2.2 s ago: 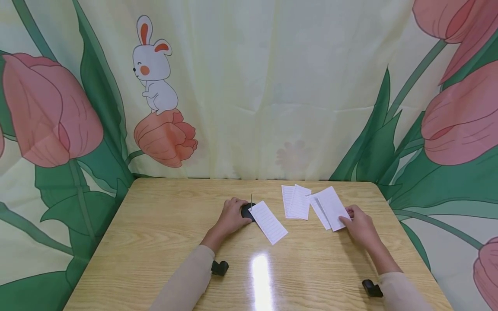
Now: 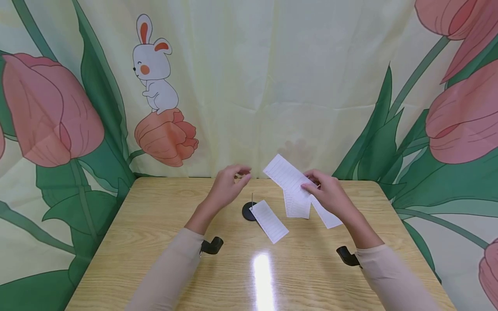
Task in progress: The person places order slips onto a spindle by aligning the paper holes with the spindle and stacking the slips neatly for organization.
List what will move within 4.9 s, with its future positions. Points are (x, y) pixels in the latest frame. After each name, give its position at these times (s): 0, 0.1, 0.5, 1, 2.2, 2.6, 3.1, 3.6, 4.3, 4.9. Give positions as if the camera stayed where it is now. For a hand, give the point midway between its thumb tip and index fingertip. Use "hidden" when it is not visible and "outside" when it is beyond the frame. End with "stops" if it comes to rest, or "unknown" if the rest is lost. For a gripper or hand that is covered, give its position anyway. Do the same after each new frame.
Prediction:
white paper order slip: (288, 177) (286, 177) (278, 181) (275, 187) (274, 199) (274, 200) (274, 201) (274, 203) (271, 208) (270, 216)
left hand: (253, 173) (255, 172) (257, 171) (256, 176) (256, 190) (256, 191) (256, 191) (256, 192) (255, 196) (255, 204)
right hand: (305, 183) (303, 183) (293, 185) (289, 192) (288, 202) (288, 204) (288, 205) (287, 206) (285, 212) (284, 222)

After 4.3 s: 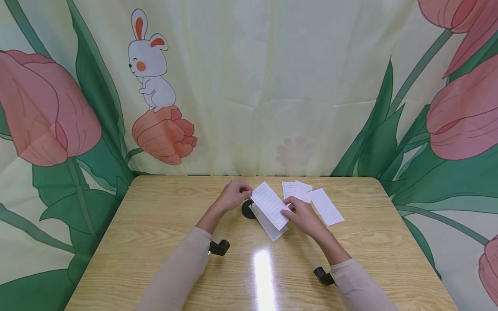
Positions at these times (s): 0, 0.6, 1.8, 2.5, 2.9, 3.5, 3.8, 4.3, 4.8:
white paper order slip: (271, 206) (270, 214) (271, 220) stops
left hand: (254, 194) (254, 201) (254, 206) (252, 202) (255, 206) (254, 210) stops
right hand: (285, 209) (284, 220) (290, 224) (326, 211) (338, 211) (339, 217) (339, 216) (339, 217) (341, 213)

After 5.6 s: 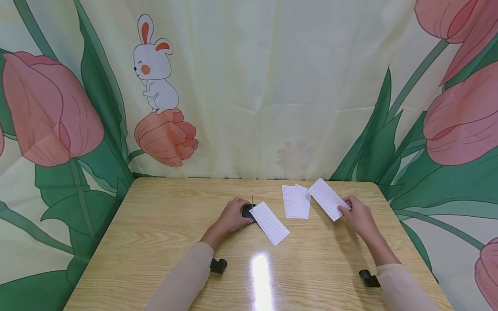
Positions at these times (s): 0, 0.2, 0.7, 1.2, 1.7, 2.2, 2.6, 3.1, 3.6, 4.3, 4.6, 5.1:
white paper order slip: (329, 200) (328, 198) (319, 189) (304, 182) (287, 180) (279, 183) (277, 189) (275, 198) (276, 201) stops
left hand: (254, 213) (253, 210) (252, 198) (253, 187) (256, 174) (258, 174) (257, 177) (256, 185) (256, 189) stops
right hand: (345, 206) (343, 204) (335, 194) (322, 188) (306, 187) (297, 190) (294, 196) (292, 203) (292, 207) stops

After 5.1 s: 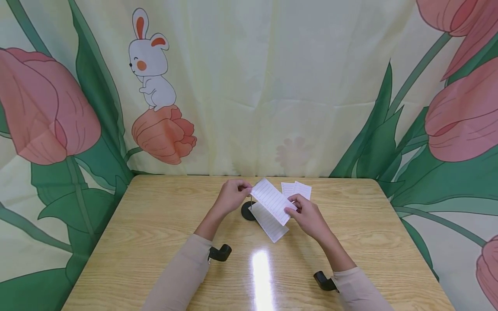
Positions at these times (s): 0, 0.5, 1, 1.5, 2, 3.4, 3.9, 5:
white paper order slip: (273, 201) (273, 202) (273, 203) (273, 207) (270, 212) (269, 220) stops
white paper order slip: (303, 190) (303, 190) (303, 190) (303, 190) (303, 190) (303, 190) (303, 190) (301, 201)
left hand: (254, 190) (253, 191) (254, 192) (255, 195) (253, 200) (253, 205) (253, 205) (253, 212)
right hand: (289, 207) (288, 208) (288, 209) (288, 213) (285, 218) (287, 224) (310, 211) (311, 211)

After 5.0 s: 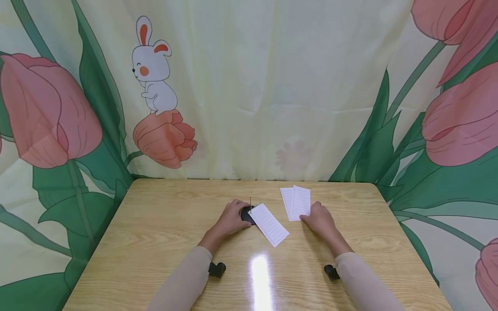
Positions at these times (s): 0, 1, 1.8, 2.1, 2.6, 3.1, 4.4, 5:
white paper order slip: (301, 203) (301, 201) (309, 201) (312, 202) (314, 207) (319, 201) (297, 186) (283, 182)
left hand: (253, 215) (253, 215) (253, 215) (254, 215) (254, 215) (253, 214) (253, 182) (259, 176)
right hand: (311, 215) (314, 214) (322, 208) (327, 210) (332, 209) (336, 204) (315, 186) (300, 183)

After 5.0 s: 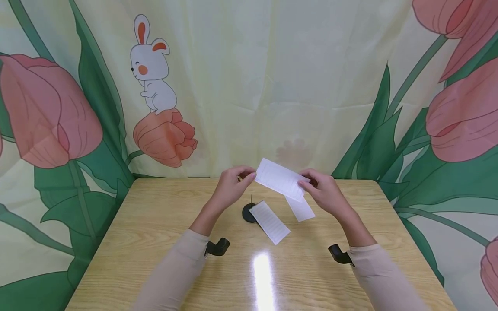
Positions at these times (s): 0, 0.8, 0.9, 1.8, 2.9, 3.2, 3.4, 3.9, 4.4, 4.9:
white paper order slip: (282, 180) (274, 190) (274, 191) (275, 196) (275, 198) (274, 199) (274, 199) (274, 201) (273, 208) (271, 216)
left hand: (259, 174) (254, 184) (254, 186) (255, 191) (255, 193) (255, 193) (255, 192) (255, 195) (256, 199) (254, 205)
right hand: (300, 181) (292, 193) (292, 194) (292, 199) (291, 203) (291, 204) (291, 204) (290, 205) (289, 213) (285, 221)

